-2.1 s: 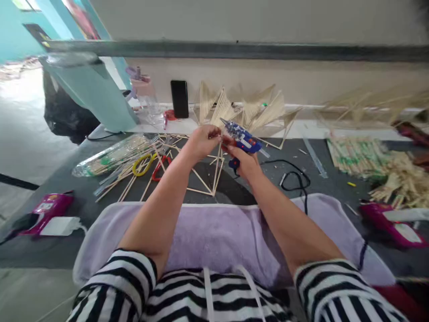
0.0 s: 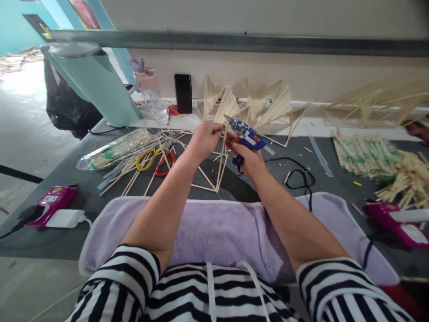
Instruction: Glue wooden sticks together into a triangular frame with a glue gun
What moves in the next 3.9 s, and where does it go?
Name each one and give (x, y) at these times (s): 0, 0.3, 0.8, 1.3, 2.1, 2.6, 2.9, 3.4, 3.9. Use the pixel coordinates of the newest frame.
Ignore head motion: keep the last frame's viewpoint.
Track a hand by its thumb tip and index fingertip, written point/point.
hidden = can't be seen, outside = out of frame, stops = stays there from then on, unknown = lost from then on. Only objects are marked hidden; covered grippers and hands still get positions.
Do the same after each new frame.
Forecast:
blue hot glue gun: (247, 135) (247, 136) (247, 137) (247, 136) (245, 137) (246, 137) (253, 129) (264, 126) hidden
left hand: (220, 134)/(227, 139) (221, 133)/(229, 138) (224, 132)/(229, 133) (225, 136)/(225, 128) (224, 139)/(220, 128) (225, 137)/(223, 130) stops
right hand: (232, 144)/(233, 141) (232, 144)/(233, 141) (233, 145)/(232, 138) (232, 144)/(235, 141) (232, 145)/(233, 138) (232, 144)/(232, 139) (239, 139)/(239, 139) (248, 141)/(251, 143) unknown

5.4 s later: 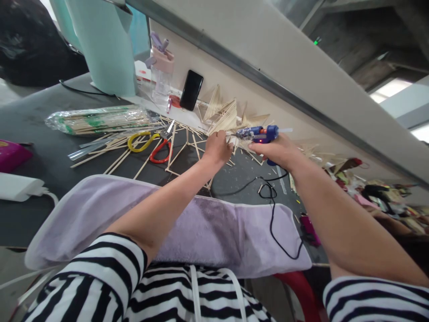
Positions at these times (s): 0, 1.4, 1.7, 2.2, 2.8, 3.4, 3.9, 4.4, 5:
blue hot glue gun: (263, 135) (264, 123) (265, 125) (266, 129) (263, 134) (268, 135) stops
right hand: (249, 146)/(254, 148) (250, 139)/(261, 140) unknown

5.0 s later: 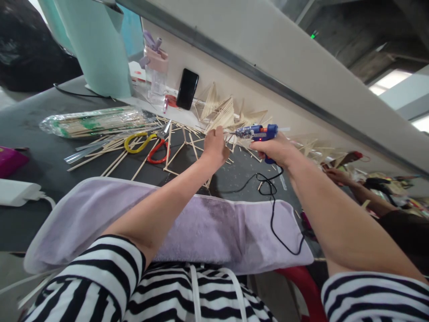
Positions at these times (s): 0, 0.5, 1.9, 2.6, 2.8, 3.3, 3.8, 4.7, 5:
blue hot glue gun: (262, 133) (266, 132) (258, 153) (250, 145) (250, 145) (246, 144) (244, 145) stops
left hand: (225, 150)/(226, 132) (222, 149)/(225, 132) (221, 149)/(223, 130) (221, 149)/(224, 130) (221, 149)/(223, 132) (220, 147)/(222, 132) (226, 142)/(223, 130) (222, 138)/(221, 130) (222, 136)/(226, 130)
right hand: (250, 147)/(255, 148) (251, 143)/(253, 144) (245, 156)/(246, 160) (240, 147)/(240, 145) (240, 148)/(239, 149) (235, 148)/(232, 141) stops

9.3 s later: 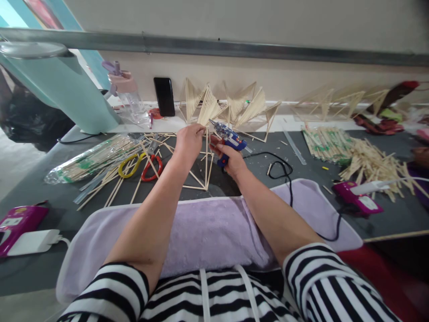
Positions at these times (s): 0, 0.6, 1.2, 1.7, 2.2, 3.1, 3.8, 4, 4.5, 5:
left hand: (202, 131)/(207, 133) (199, 132)/(204, 130) (201, 131)/(200, 130) (207, 134)/(204, 138) (202, 132)/(201, 120) (194, 128)/(197, 120) (201, 131)/(205, 127) stops

